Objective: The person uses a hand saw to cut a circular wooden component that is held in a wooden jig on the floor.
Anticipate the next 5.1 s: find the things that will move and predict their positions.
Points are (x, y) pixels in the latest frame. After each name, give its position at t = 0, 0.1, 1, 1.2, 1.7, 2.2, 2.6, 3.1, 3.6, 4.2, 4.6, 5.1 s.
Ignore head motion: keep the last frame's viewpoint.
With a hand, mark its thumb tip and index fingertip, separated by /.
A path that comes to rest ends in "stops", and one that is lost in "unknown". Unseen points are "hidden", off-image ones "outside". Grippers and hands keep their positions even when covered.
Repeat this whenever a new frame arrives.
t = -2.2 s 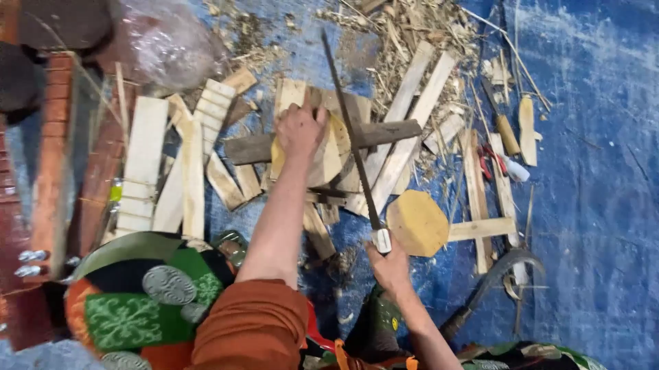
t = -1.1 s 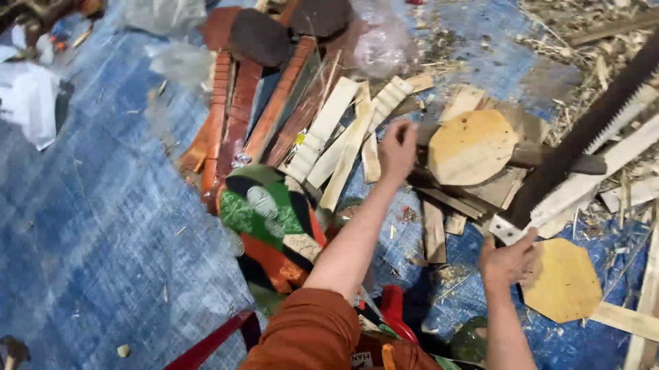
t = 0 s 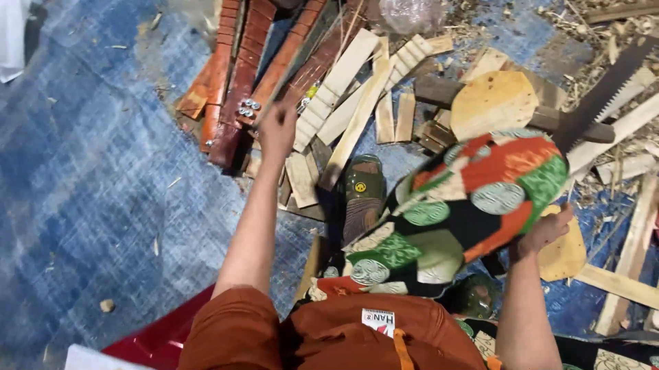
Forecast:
hand saw with white and black handle: (577, 125) (588, 123) (529, 161) (526, 163) (557, 154) (550, 143) (507, 173) (502, 173) (501, 170) (505, 155) (501, 171) (503, 157)
octagonal wooden piece with dark stick through it: (494, 107) (494, 107) (494, 107) (494, 107) (473, 121) (469, 128) (472, 132) stops
left hand: (292, 111)/(291, 112) (309, 142)/(307, 145) (358, 41)/(348, 23) (472, 113)/(467, 69) (487, 117)/(482, 107) (489, 124)/(483, 114) (492, 120)/(482, 119) (493, 119)/(485, 109) (494, 120)/(481, 122) (494, 118)/(482, 121) (491, 119)/(485, 105) (490, 119)/(481, 120)
right hand: (570, 206)/(557, 200) (569, 209)/(557, 204) (473, 223)/(509, 221) (467, 220)/(507, 222) (494, 213)/(514, 200) (506, 215)/(516, 202) (476, 232)/(494, 223) (479, 241)/(497, 231) (475, 240)/(489, 233) (479, 222)/(490, 215) (477, 240)/(496, 236) (480, 227)/(493, 221)

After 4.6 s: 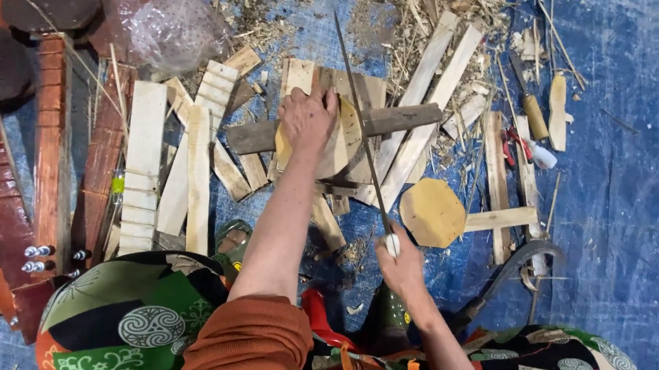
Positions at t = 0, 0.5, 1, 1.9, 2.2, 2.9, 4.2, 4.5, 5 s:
hand saw with white and black handle: (368, 149) (363, 132) (362, 122) (360, 121) (369, 153) (366, 138) (357, 119) (365, 146) (363, 137)
left hand: (332, 89)/(317, 68) (330, 90)/(322, 91) (327, 87)/(319, 94) (333, 86)/(320, 93) (333, 89)/(323, 95) (335, 92)/(326, 96) (332, 90)/(320, 97) (334, 93)/(323, 84) (336, 92)/(319, 101)
right hand: (378, 244)/(391, 222) (374, 228)/(382, 206) (373, 220)/(383, 198) (372, 216)/(383, 194) (378, 245)/(389, 220) (375, 230)/(385, 206) (367, 213)/(380, 192) (375, 241)/(388, 216) (372, 231)/(384, 207)

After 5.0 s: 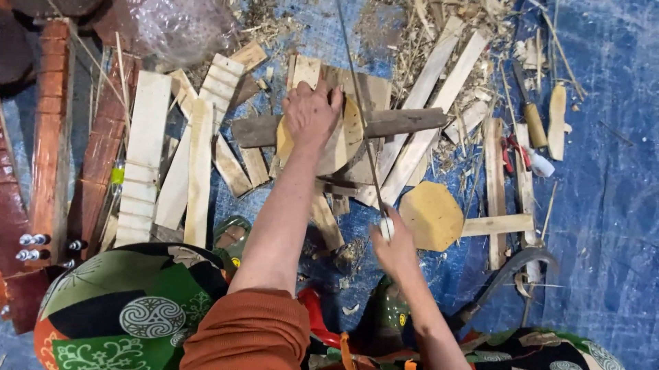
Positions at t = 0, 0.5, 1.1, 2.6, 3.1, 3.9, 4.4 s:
hand saw with white and black handle: (366, 134) (363, 131) (363, 108) (360, 115) (361, 125) (366, 154) (361, 125)
left hand: (341, 87)/(323, 96) (339, 88)/(328, 91) (340, 87)/(328, 91) (339, 87)/(322, 98) (338, 88)/(323, 95) (334, 79)/(318, 81) (337, 84)/(324, 86)
right hand: (371, 227)/(382, 204) (370, 225)/(381, 203) (368, 201)/(380, 178) (364, 210)/(376, 190) (363, 218)/(378, 197) (371, 254)/(382, 226) (360, 216)/(370, 192)

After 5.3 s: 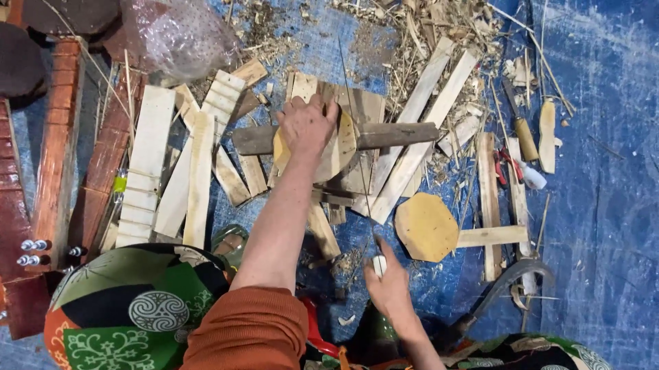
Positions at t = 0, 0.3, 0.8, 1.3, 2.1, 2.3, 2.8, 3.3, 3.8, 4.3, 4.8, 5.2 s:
hand saw with white and black handle: (362, 170) (353, 129) (353, 132) (353, 128) (362, 158) (361, 155) (359, 141) (356, 134) (356, 125) (357, 128) (365, 138) (368, 143)
right hand: (369, 267)/(378, 236) (361, 220)/(372, 199) (359, 222)/(369, 201) (363, 218)/(372, 197) (372, 249)/(379, 224) (361, 242)/(373, 219) (361, 232)/(374, 207) (359, 223)/(371, 202) (362, 217)/(372, 197) (358, 215)/(370, 192) (358, 227)/(371, 205) (369, 231)/(370, 221)

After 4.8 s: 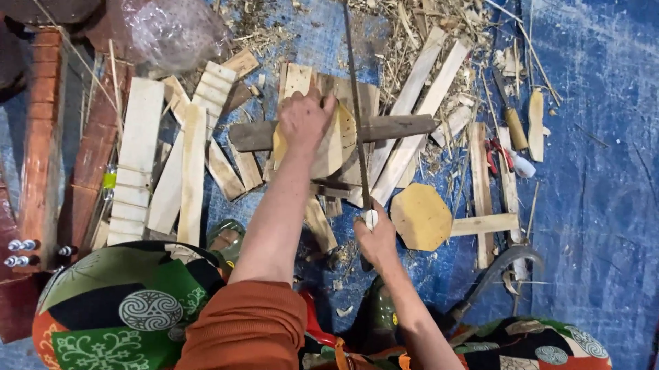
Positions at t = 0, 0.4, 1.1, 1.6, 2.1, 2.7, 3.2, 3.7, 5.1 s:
hand saw with white and black handle: (359, 132) (362, 136) (372, 177) (367, 162) (368, 171) (372, 179) (360, 171) (354, 150) (355, 162)
octagonal wooden piece with dark stick through it: (315, 138) (313, 138) (319, 139) (317, 141) (318, 141) (319, 139) (307, 135) (310, 133) (297, 124)
left hand: (331, 94)/(315, 104) (333, 93)/(316, 105) (333, 93)/(317, 107) (336, 95)/(317, 107) (332, 93)/(317, 109) (335, 90)/(313, 92) (323, 88)/(306, 109) (297, 86)/(287, 75) (300, 131)/(266, 114)
right hand: (355, 221)/(367, 199) (365, 225)/(366, 214) (382, 272)/(394, 245) (375, 253)/(386, 226) (375, 265)/(387, 238) (381, 274)/(390, 246) (374, 263)/(381, 238) (363, 239)/(369, 210) (354, 245)/(364, 212)

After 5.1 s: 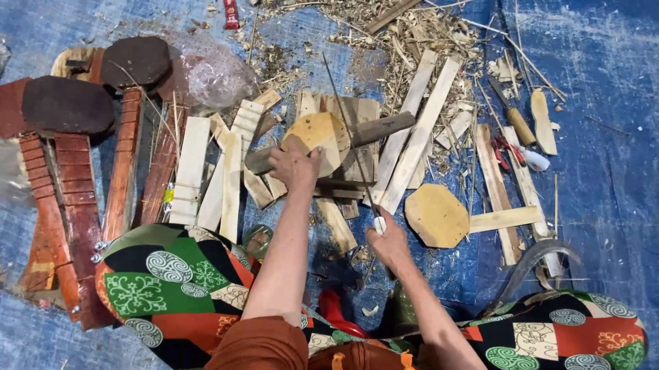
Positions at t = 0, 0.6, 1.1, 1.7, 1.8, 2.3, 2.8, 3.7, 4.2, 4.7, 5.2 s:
hand saw with white and black handle: (358, 162) (360, 167) (362, 179) (358, 172) (351, 150) (349, 147) (349, 150) (366, 168) (368, 185) (363, 174) (363, 173)
octagonal wooden piece with dark stick through it: (315, 145) (319, 159) (320, 162) (320, 164) (318, 163) (318, 161) (317, 162) (321, 163) stops
left hand: (317, 149)/(291, 140) (330, 136)/(325, 124) (335, 139)/(325, 126) (333, 141)/(326, 130) (333, 139)/(325, 129) (332, 137)/(324, 128) (332, 137)/(324, 127) (336, 137)/(327, 129) stops
right hand: (363, 230)/(373, 206) (367, 236)/(375, 215) (376, 256)/(386, 230) (369, 237)/(379, 218) (366, 217)/(375, 200) (366, 216)/(375, 198) (368, 220)/(374, 201) (375, 241)/(386, 220) (384, 260)/(392, 234) (370, 242)/(383, 223) (370, 242)/(381, 221)

